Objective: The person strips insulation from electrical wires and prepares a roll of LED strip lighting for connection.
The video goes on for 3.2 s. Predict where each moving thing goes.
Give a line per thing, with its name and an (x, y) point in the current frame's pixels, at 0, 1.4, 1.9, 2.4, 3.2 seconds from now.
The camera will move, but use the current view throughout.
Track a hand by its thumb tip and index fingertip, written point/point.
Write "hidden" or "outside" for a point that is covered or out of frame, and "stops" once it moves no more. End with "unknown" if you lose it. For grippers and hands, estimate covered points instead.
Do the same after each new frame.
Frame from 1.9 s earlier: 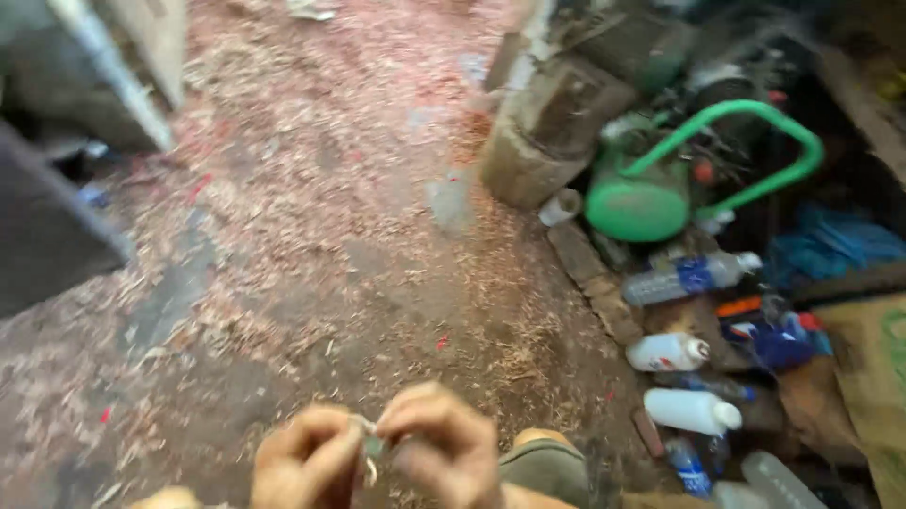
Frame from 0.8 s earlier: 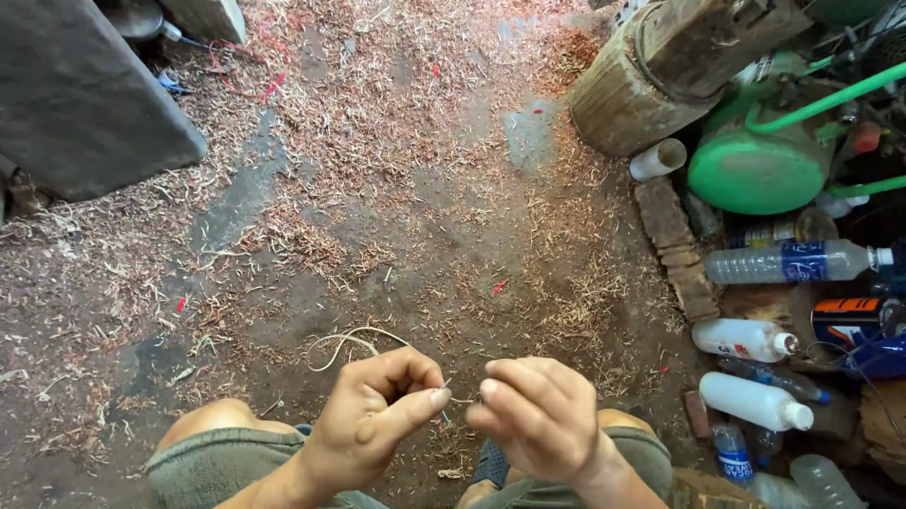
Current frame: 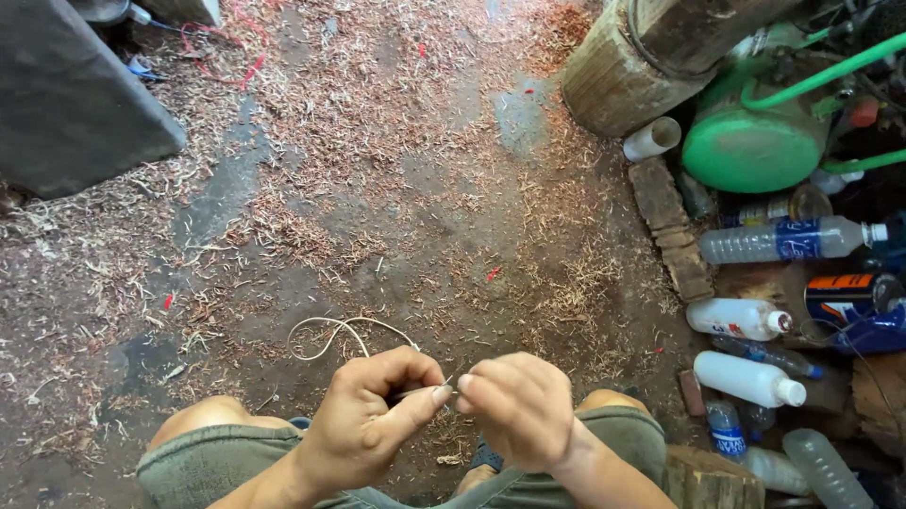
left hand: (439, 396)/(439, 397) (449, 399)/(450, 393) (455, 423)/(454, 411) (449, 416)/(445, 409) (448, 404)/(444, 396)
right hand: (456, 396)/(469, 382) (487, 393)/(495, 426) (471, 419)/(479, 402) (492, 402)/(481, 376) (477, 401)/(473, 372)

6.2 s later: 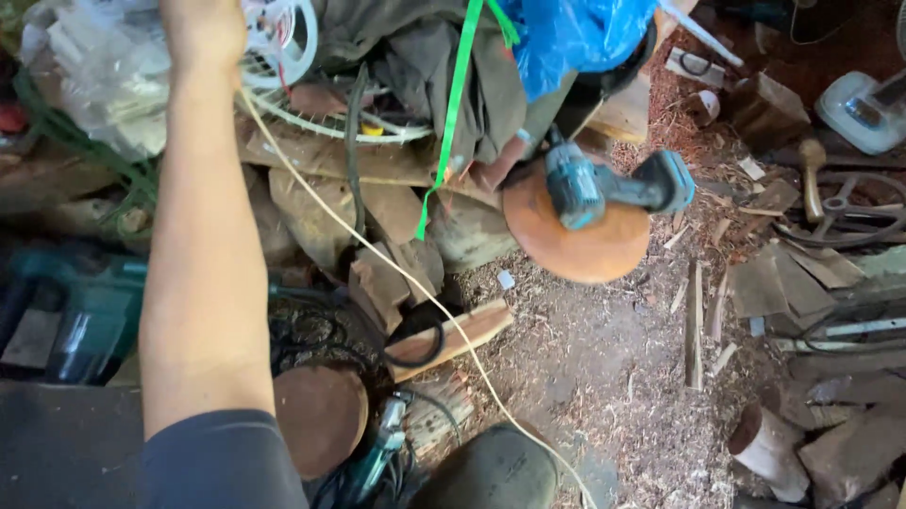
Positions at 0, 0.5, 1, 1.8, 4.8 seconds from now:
thin white USB cable: (425, 291) (372, 287) (427, 314) outside hidden
white reel of LED strip: (272, 34) (291, 72) (403, 151) outside hidden
left hand: (244, 6)/(240, 0) (288, 56)/(282, 49) (362, 141)/(356, 137) outside unknown

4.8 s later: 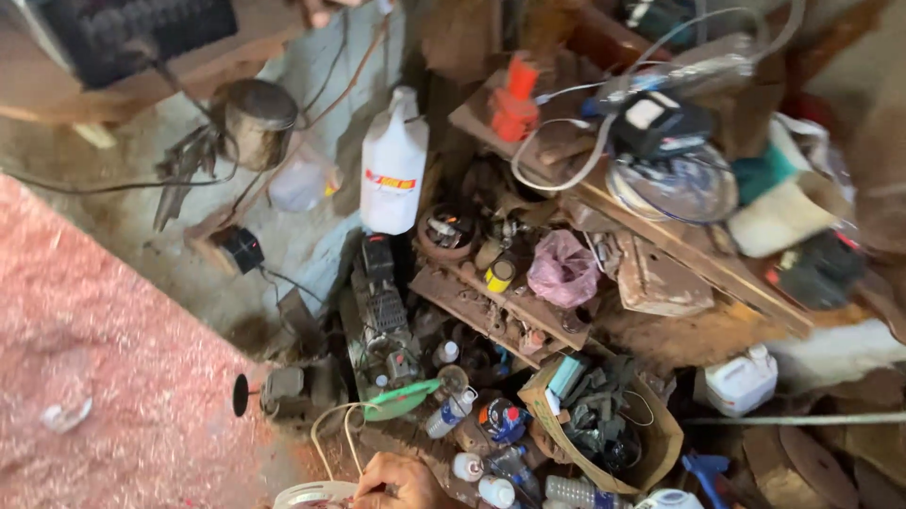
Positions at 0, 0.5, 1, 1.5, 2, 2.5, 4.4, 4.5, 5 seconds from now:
right hand: outside/(362, 500) outside outside outside outside unknown

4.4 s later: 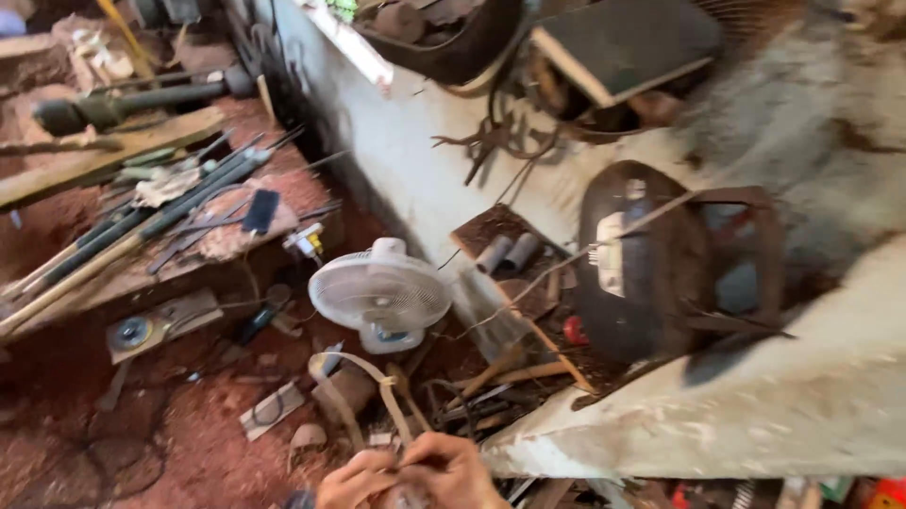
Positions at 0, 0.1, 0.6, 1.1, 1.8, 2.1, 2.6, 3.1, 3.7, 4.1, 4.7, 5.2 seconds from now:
thin white USB cable: (354, 359) (383, 365) (360, 254) (365, 206) (336, 202) (316, 230) (335, 219) (302, 241) (323, 248) (322, 249) (321, 255) (307, 205)
white reel of LED strip: (405, 498) (415, 503) (348, 371) (289, 317) (292, 319) (291, 334) (309, 329) (306, 333) (316, 294) (315, 292) (313, 291) (311, 314)
right hand: (403, 473)/(406, 466) (420, 469)/(423, 460) (377, 354)/(380, 337) (312, 303)/(319, 287) (312, 294)/(321, 282) (314, 305)/(325, 296) (310, 316)/(312, 300) (321, 320)/(320, 302) (339, 334)/(340, 342) (337, 324)/(334, 336) (335, 336)/(338, 328) (373, 309)/(349, 278)

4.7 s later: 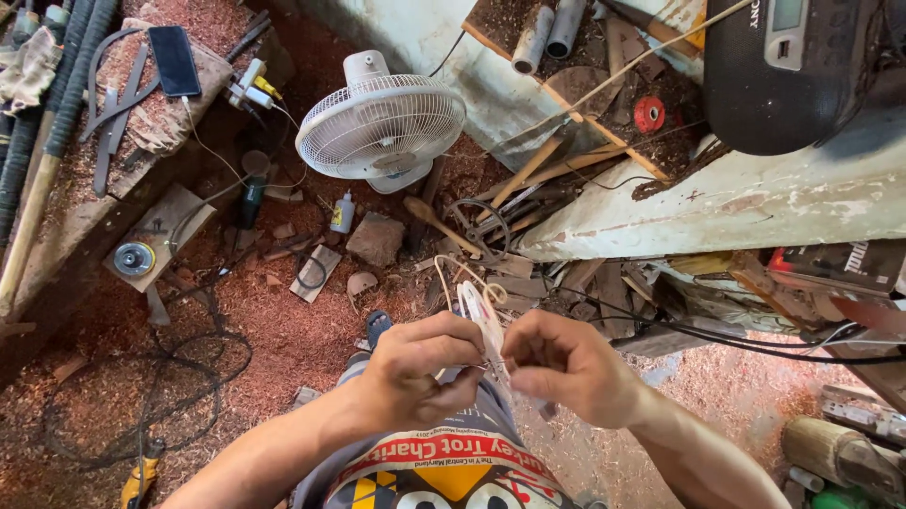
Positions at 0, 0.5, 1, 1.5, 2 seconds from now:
thin white USB cable: (460, 264) (423, 193) (492, 269) (513, 332) (508, 335)
white reel of LED strip: (486, 336) (493, 366) (496, 390) (487, 382) (480, 382)
left hand: (475, 368)/(477, 358) (471, 371)/(475, 367) (478, 378)/(480, 371) (470, 380)/(473, 373) (473, 387)/(476, 378)
right hand: (517, 376)/(510, 360) (559, 339)/(537, 319) (504, 372)/(507, 361) (513, 373)/(512, 354) (514, 384)/(521, 394)

